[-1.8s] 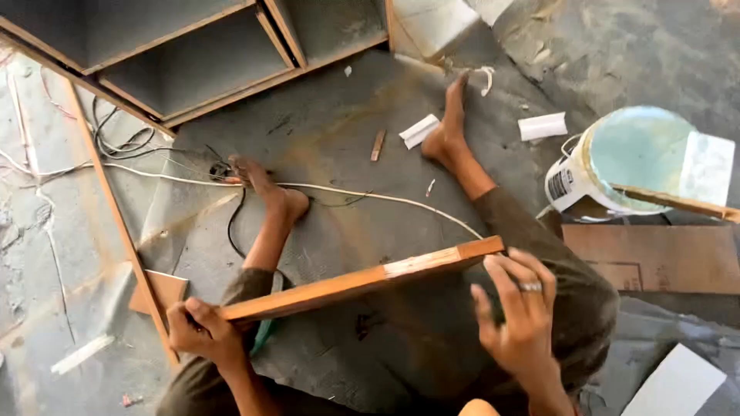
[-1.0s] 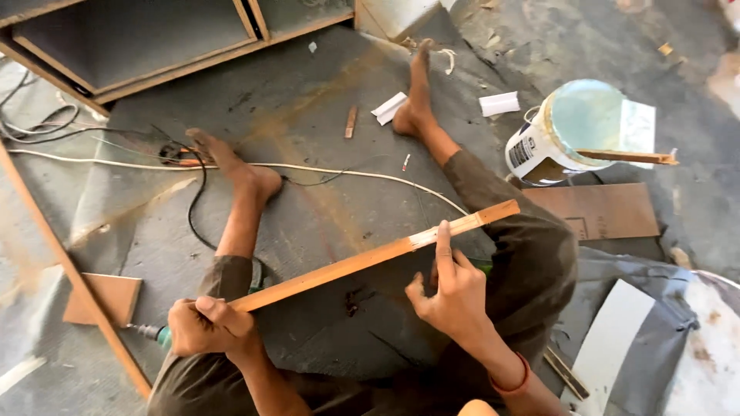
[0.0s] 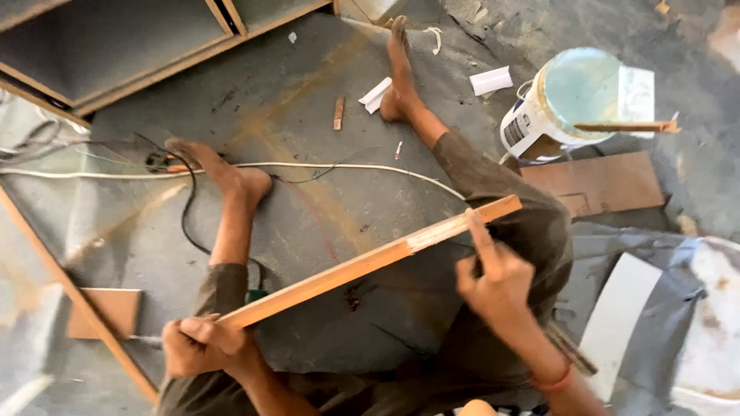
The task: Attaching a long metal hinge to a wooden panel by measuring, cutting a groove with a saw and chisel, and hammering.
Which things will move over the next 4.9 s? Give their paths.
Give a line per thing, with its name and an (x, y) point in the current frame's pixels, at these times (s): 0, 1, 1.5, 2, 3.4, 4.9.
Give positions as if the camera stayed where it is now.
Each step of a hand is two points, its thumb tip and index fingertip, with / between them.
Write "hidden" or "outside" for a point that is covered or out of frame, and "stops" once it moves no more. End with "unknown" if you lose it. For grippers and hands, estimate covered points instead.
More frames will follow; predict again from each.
wooden panel: (358, 268) hidden hidden (319, 240) (331, 240) (350, 233)
metal hinge: hidden outside outside (388, 145) (420, 181) (434, 182)
left hand: (185, 321)/(205, 331) (189, 120)/(123, 88) (137, 109)/(153, 127) (146, 248)/(158, 267) (404, 219)/(387, 195) (411, 216)/(394, 199)
right hand: (470, 254)/(475, 208) outside outside (402, 152)/(371, 141) (425, 222)/(392, 180) (459, 207)/(455, 176)

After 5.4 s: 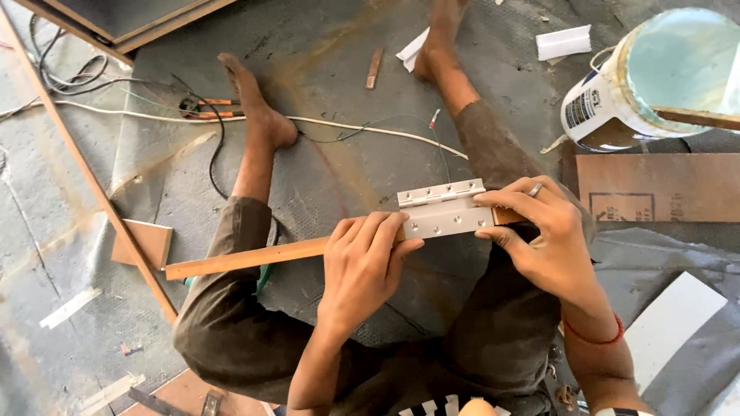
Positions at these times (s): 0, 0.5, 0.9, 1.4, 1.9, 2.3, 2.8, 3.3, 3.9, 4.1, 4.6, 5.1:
wooden panel: (335, 245) (345, 244) (345, 243) (341, 244) (342, 245) (339, 245) (342, 246) (337, 244) (322, 249) (329, 244) (346, 235) (342, 230)
metal hinge: (445, 209) (446, 210) (449, 208) (448, 209) (446, 209) (446, 210) (447, 212) (443, 206) (425, 188) (436, 189) (450, 187) (449, 189)
left hand: (418, 239)/(401, 216) (421, 239)/(404, 216) (422, 238)/(404, 215) (421, 239)/(401, 218) (420, 240)/(402, 217) (418, 241)/(402, 218) (419, 242)/(402, 218) (413, 240)/(398, 215) (388, 228)/(377, 213) (406, 225)/(398, 207) (419, 215)/(408, 191) (422, 216)/(407, 195)
right hand: (482, 233)/(482, 197) (479, 233)/(485, 197) (479, 234)/(485, 198) (476, 233)/(485, 196) (476, 234)/(484, 199) (476, 235)/(485, 202) (480, 239)/(486, 206) (481, 231)/(483, 203) (464, 198)/(463, 164) (470, 207)/(478, 176) (480, 208)/(494, 183) (480, 208)/(489, 183)

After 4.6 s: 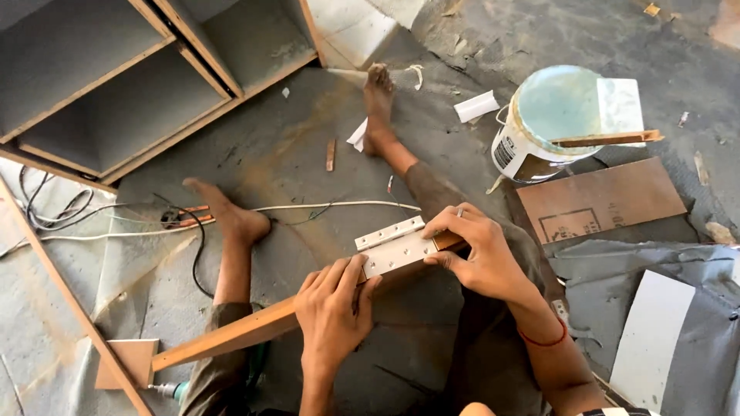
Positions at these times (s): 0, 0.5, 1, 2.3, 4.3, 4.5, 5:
wooden panel: (312, 306) (310, 303) (311, 301) (312, 303) (257, 262) (264, 266) (295, 272)
metal hinge: (395, 246) (396, 249) (396, 248) (397, 252) (354, 186) (365, 184) (363, 200)
left hand: (374, 276)/(361, 257) (377, 276)/(362, 260) (377, 277)/(361, 261) (375, 283)/(364, 262) (333, 212)/(325, 214) (331, 222)/(324, 215) (333, 241)/(325, 234)
right hand: (425, 259)/(430, 236) (427, 259)/(428, 236) (428, 261)/(431, 242) (432, 267)/(425, 240) (421, 115)/(419, 98) (409, 149)/(408, 133) (390, 193)/(394, 171)

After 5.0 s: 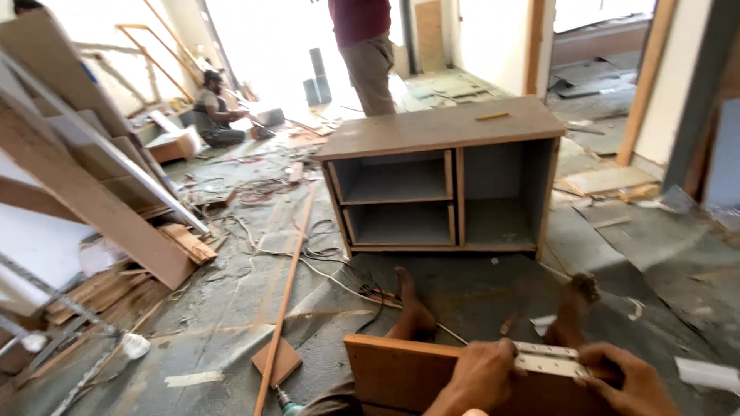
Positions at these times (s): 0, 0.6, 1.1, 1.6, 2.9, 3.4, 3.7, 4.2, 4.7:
wooden panel: (457, 379) (452, 378) (472, 415) (477, 394) (418, 379) (420, 367) (437, 358) (573, 380) (566, 384)
metal hinge: (548, 359) (550, 357) (571, 369) (598, 340) (542, 367) (555, 362) stops
left hand: (511, 370)/(507, 360) (513, 372)/(506, 359) (520, 391)/(519, 377) (535, 395)/(531, 373) (517, 373)/(513, 366) (519, 365)/(516, 360) (520, 360)/(510, 361) (519, 359)/(509, 356) (524, 370)/(508, 355)
right hand: (574, 374)/(584, 359) (569, 376)/(577, 357) (592, 411)/(598, 388) outside/(611, 391) (560, 375)/(552, 365) (574, 359)/(583, 351) (595, 352)/(599, 353) (645, 346)/(640, 349) (641, 341)/(657, 360)

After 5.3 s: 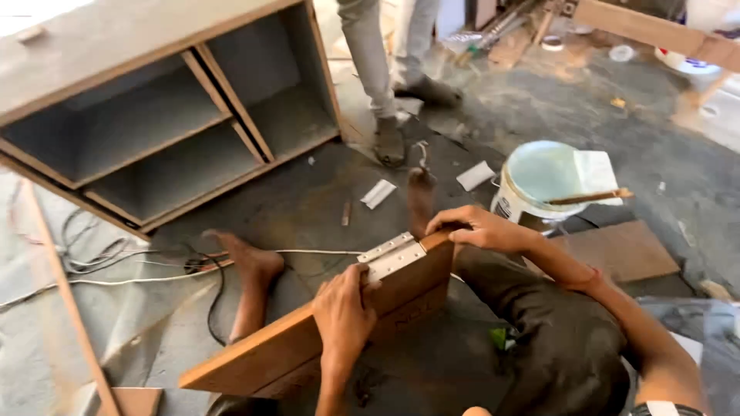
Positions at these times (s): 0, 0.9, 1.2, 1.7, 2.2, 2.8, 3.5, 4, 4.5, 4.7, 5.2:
wooden panel: (335, 329) (329, 328) (334, 326) (330, 325) (330, 327) (335, 327) (361, 304) (375, 282) (342, 329) (340, 332) (344, 326)
metal hinge: (392, 255) (383, 261) (381, 263) (375, 149) stops
left hand: (371, 282)/(363, 271) (375, 293)/(370, 271) (379, 299)/(372, 272) (379, 291)/(366, 271) (369, 307)/(374, 271) (371, 308)/(373, 268) (374, 301)/(369, 261) (379, 283)/(365, 252) (371, 293)/(368, 271) (376, 289)/(368, 277) (383, 288)/(371, 274)
right hand: (450, 236)/(430, 231) (438, 267)/(425, 246) (443, 271)/(428, 251) (439, 265)/(420, 222) (449, 258)/(428, 238) (448, 257)/(434, 238) (451, 218)/(449, 220) (459, 181)/(469, 202) (456, 209)/(462, 213) stops

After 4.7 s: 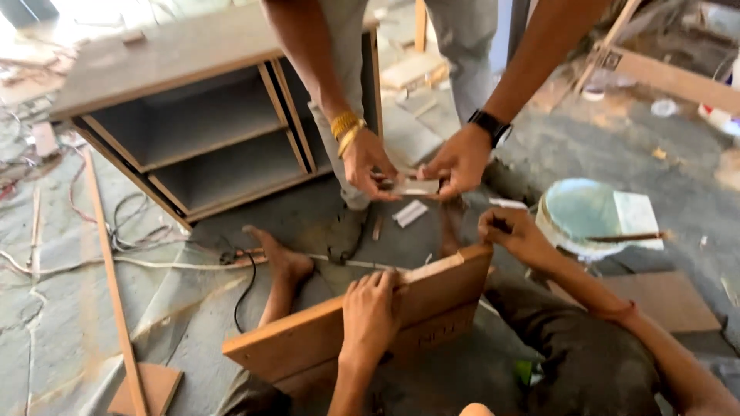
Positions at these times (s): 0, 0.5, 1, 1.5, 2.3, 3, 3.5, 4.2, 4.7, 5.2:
right hand: (481, 228)/(484, 232) (483, 229)/(486, 233) (481, 230)/(486, 235) (483, 233)/(486, 237) (490, 238)/(494, 237) (496, 260)/(491, 251) (512, 305)/(508, 297) (513, 301)/(511, 292) (415, 270)/(422, 264) (456, 311)/(460, 316)

